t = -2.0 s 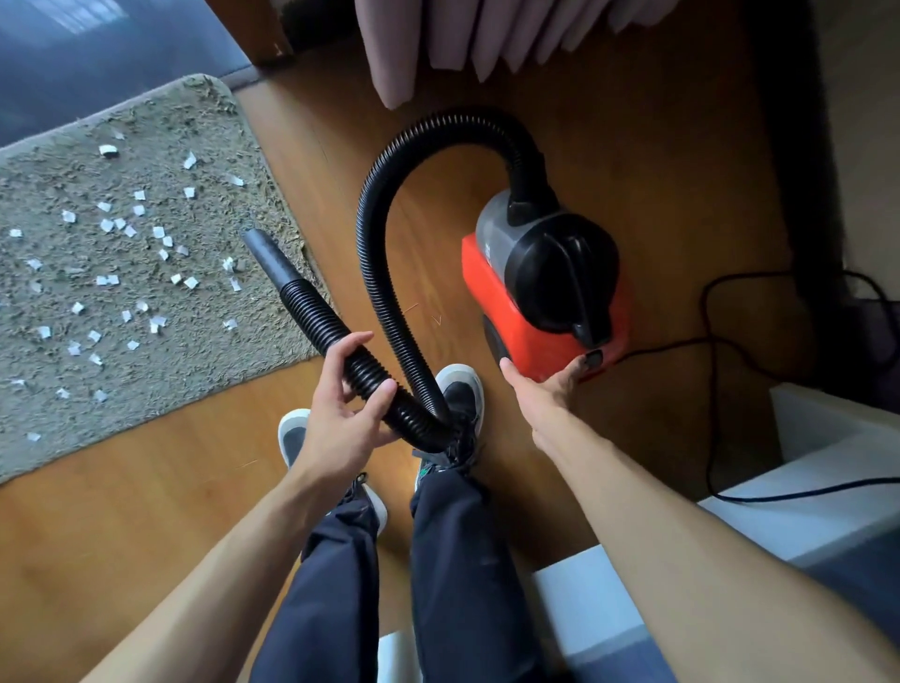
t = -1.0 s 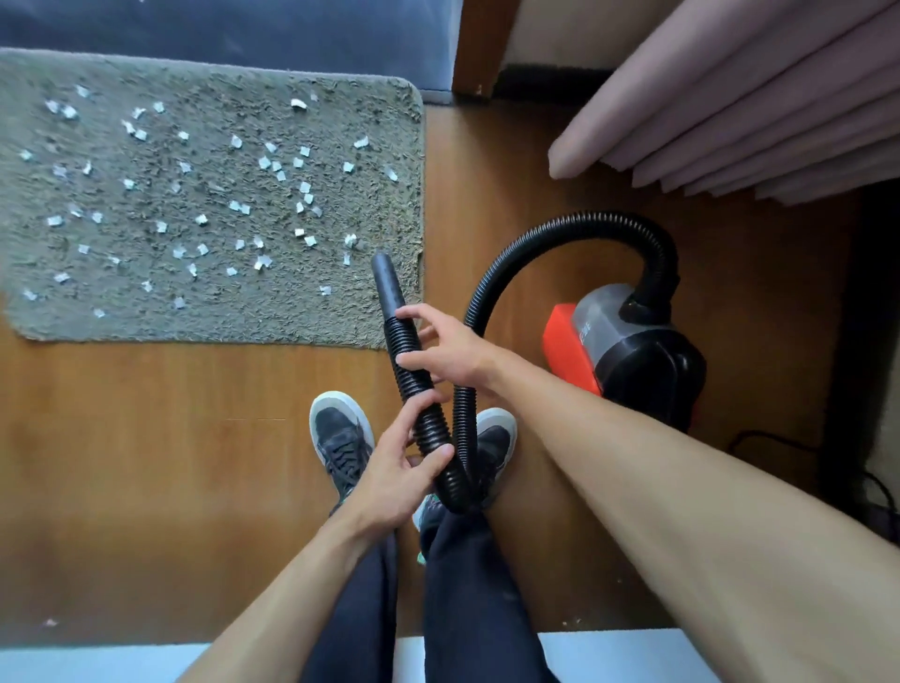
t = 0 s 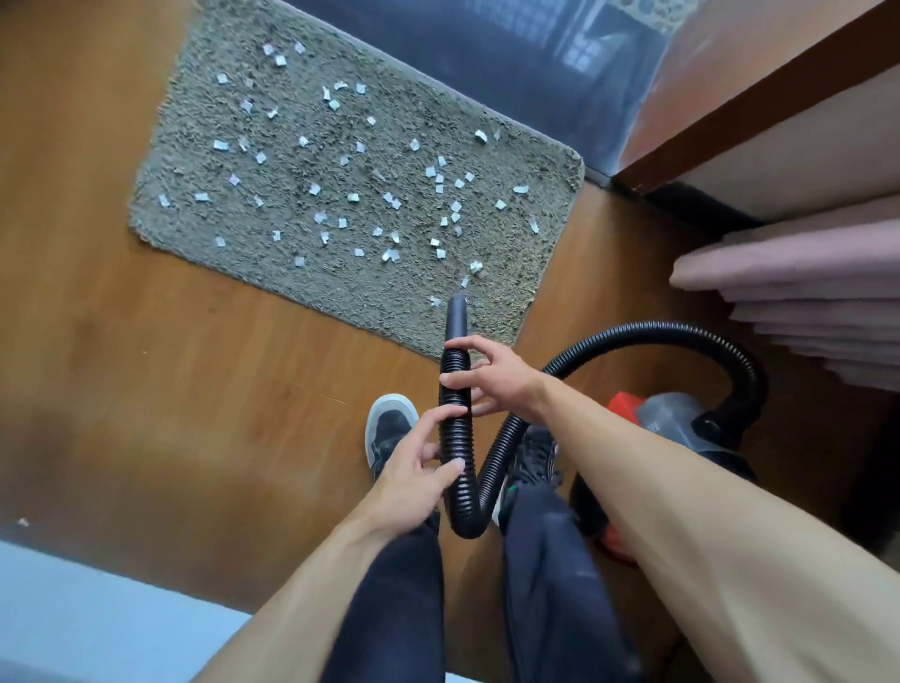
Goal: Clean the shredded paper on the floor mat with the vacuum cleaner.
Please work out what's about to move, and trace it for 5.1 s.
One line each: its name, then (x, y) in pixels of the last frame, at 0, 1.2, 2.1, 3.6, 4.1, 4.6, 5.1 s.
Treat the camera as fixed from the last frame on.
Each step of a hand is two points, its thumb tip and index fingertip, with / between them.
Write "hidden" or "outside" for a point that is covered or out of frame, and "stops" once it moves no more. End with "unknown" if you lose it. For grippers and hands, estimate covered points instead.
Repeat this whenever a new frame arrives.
black ribbed vacuum hose with nozzle: (457, 434) (454, 401) (481, 377) (469, 389) (467, 414) (473, 403) (428, 398)
left hand: (463, 461)/(474, 412) (462, 410)/(467, 363) (490, 375)/(498, 332) (478, 392)/(485, 349) (474, 425)/(484, 379) (479, 412)/(487, 370) (428, 406)/(436, 361)
right hand: (442, 380)/(442, 349) (440, 351)/(437, 324) (471, 320)/(469, 294) (458, 334)/(451, 308) (456, 366)/(453, 341) (467, 353)/(463, 327) (416, 346)/(414, 319)

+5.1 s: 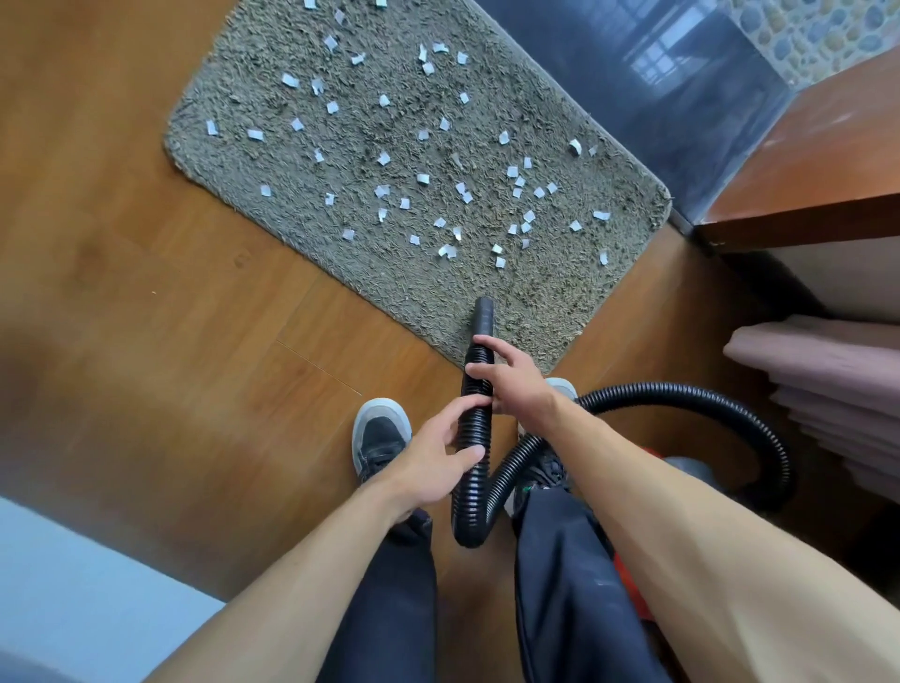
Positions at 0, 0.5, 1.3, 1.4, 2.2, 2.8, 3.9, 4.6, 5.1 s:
black ribbed vacuum hose with nozzle: (474, 431) (499, 420) (491, 377) (493, 373) (508, 359) (529, 338) (555, 339) (596, 321) (609, 352)
left hand: (478, 445)/(496, 396) (506, 432)/(522, 385) (503, 382)/(514, 335) (504, 380)/(516, 334) (520, 365)/(536, 322) (544, 340)/(559, 299) (571, 345)/(590, 305) (618, 324)/(641, 290) (631, 356)/(661, 325)
right hand: (469, 368)/(469, 336) (497, 354)/(496, 325) (486, 316)/(480, 285) (486, 316)/(480, 285) (503, 300)/(500, 269) (527, 278)/(526, 250) (557, 283)/(561, 257) (609, 269)/(611, 244) (622, 302)/(626, 278)

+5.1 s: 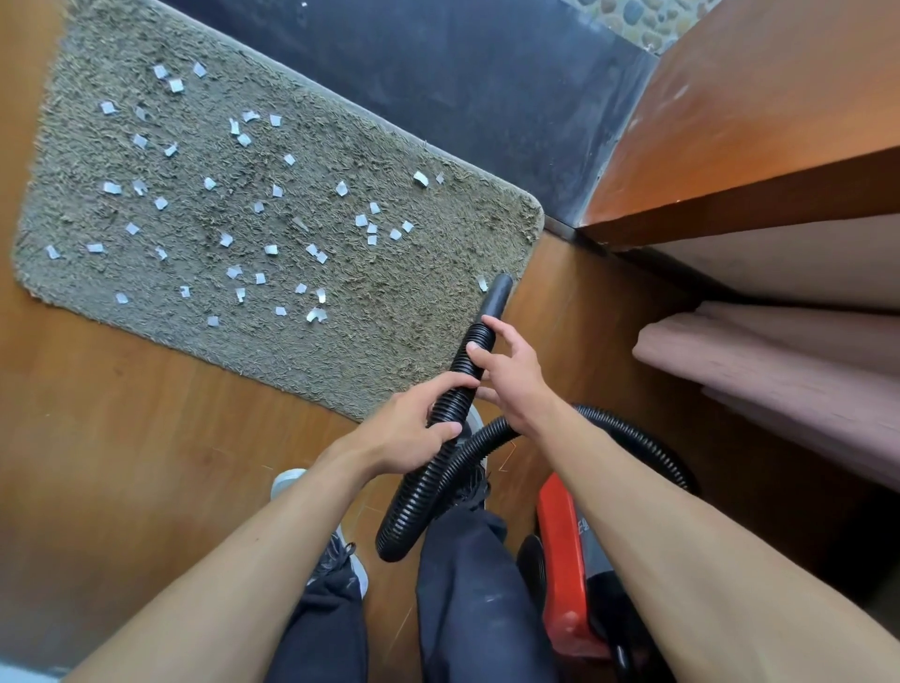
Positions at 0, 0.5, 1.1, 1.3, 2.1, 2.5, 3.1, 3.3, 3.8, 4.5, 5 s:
black ribbed vacuum hose with nozzle: (449, 411) (427, 433) (443, 428) (427, 429) (280, 471) (255, 471) (261, 443) (263, 436) (275, 412) (273, 383) (305, 375)
left hand: (457, 420)/(485, 380) (434, 449)/(457, 406) (451, 444)/(476, 403) (431, 447)/(453, 402) (273, 495)/(279, 441) (245, 496)/(241, 441) (256, 467)/(250, 403) (263, 459)/(253, 396) (273, 434)/(271, 373) (270, 399)/(269, 342) (303, 393)/(308, 335)
right hand: (468, 348)/(476, 316) (438, 368)/(444, 336) (459, 365)/(466, 332) (441, 364)/(446, 331) (269, 406)/(279, 369) (241, 409)/(248, 372) (253, 376)/(262, 344) (252, 368)/(264, 335) (272, 349)/(278, 314) (260, 317)/(270, 276) (301, 310)/(311, 273)

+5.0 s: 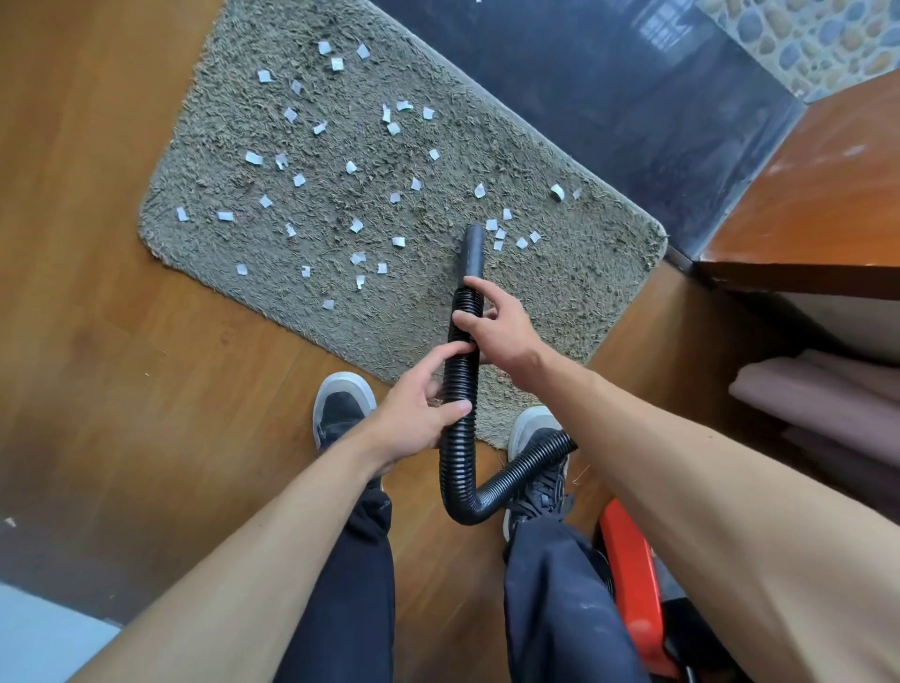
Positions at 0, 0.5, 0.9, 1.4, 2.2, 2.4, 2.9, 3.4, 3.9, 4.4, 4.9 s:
black ribbed vacuum hose with nozzle: (460, 382) (489, 389) (499, 378) (482, 383) (472, 365) (482, 357) (453, 343) (503, 334) (537, 326) (499, 335) (395, 353)
left hand: (468, 402)/(477, 345) (496, 411)/(519, 360) (510, 399)/(531, 346) (493, 405)/(511, 351) (480, 384)/(493, 329) (490, 376)/(505, 323) (458, 360)/(467, 305) (510, 348)/(535, 300) (545, 341)/(574, 295) (508, 357)/(528, 302) (396, 379)/(403, 313)
right hand: (457, 317)/(462, 279) (498, 325)/(506, 290) (511, 312)/(520, 279) (488, 316)/(496, 283) (472, 297)/(481, 261) (485, 291)/(495, 256) (445, 277)/(454, 239) (520, 269)/(531, 237) (560, 265)/(572, 233) (508, 270)/(515, 236) (386, 282)/(392, 244)

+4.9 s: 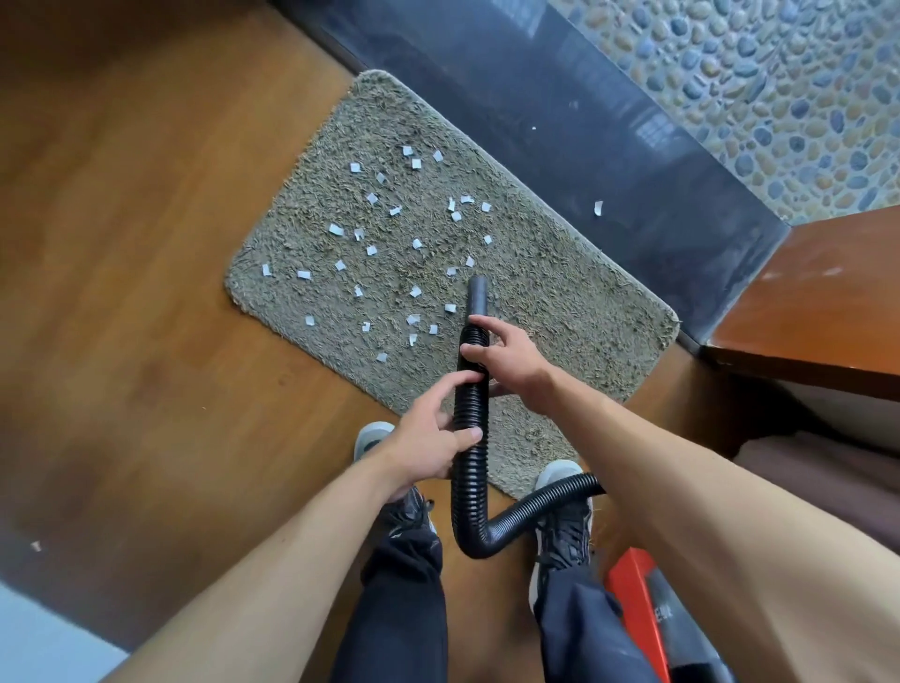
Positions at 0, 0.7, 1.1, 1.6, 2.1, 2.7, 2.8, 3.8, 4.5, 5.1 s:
black ribbed vacuum hose with nozzle: (471, 410) (476, 369) (510, 346) (589, 300) (558, 306) (485, 328) (480, 328) (487, 339) (468, 324) (469, 366)
left hand: (478, 433)/(487, 378) (492, 389)/(503, 333) (526, 363)/(535, 312) (607, 314)/(618, 266) (580, 319)/(588, 264) (500, 342)/(498, 292) (494, 342)/(493, 292) (502, 352)/(501, 294) (481, 337)/(474, 283) (482, 381)/(477, 322)
right hand: (465, 349)/(467, 316) (476, 312)/(478, 283) (511, 290)/(507, 263) (598, 251)/(600, 228) (565, 252)/(564, 226) (474, 273)/(472, 246) (469, 274)/(467, 247) (487, 282)/(488, 257) (458, 267)/(462, 238) (465, 308)/(466, 280)

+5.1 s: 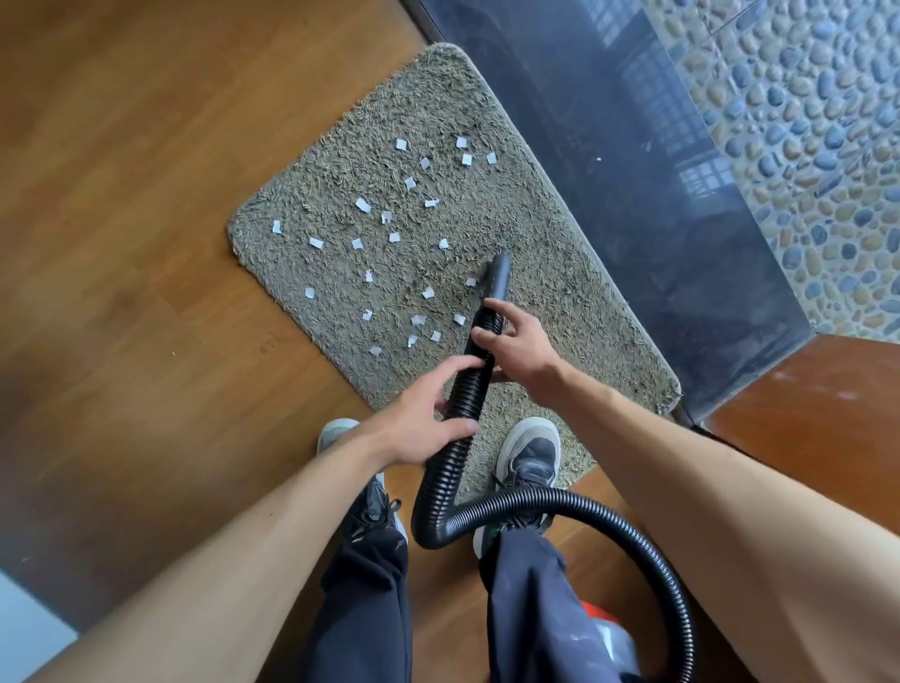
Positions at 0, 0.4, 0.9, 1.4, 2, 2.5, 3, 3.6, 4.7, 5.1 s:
black ribbed vacuum hose with nozzle: (465, 399) (428, 439) (444, 455) (413, 493) (390, 513) (401, 488) (382, 511) (368, 480) (326, 455) (328, 450)
left hand: (476, 424)/(488, 359) (436, 463)/(449, 402) (453, 478)/(471, 415) (421, 522)/(431, 453) (400, 540)/(399, 476) (407, 513)/(413, 449) (392, 544)/(389, 479) (375, 511)/(366, 448) (334, 489)/(314, 427) (339, 478)/(313, 417)
right hand: (476, 335)/(485, 302) (429, 368)/(439, 331) (456, 387)/(465, 355) (416, 419)/(424, 383) (380, 440)/(385, 399) (397, 417)/(400, 378) (371, 444)/(367, 403) (354, 414)/(352, 375) (305, 396)/(297, 357) (308, 391)/(300, 353)

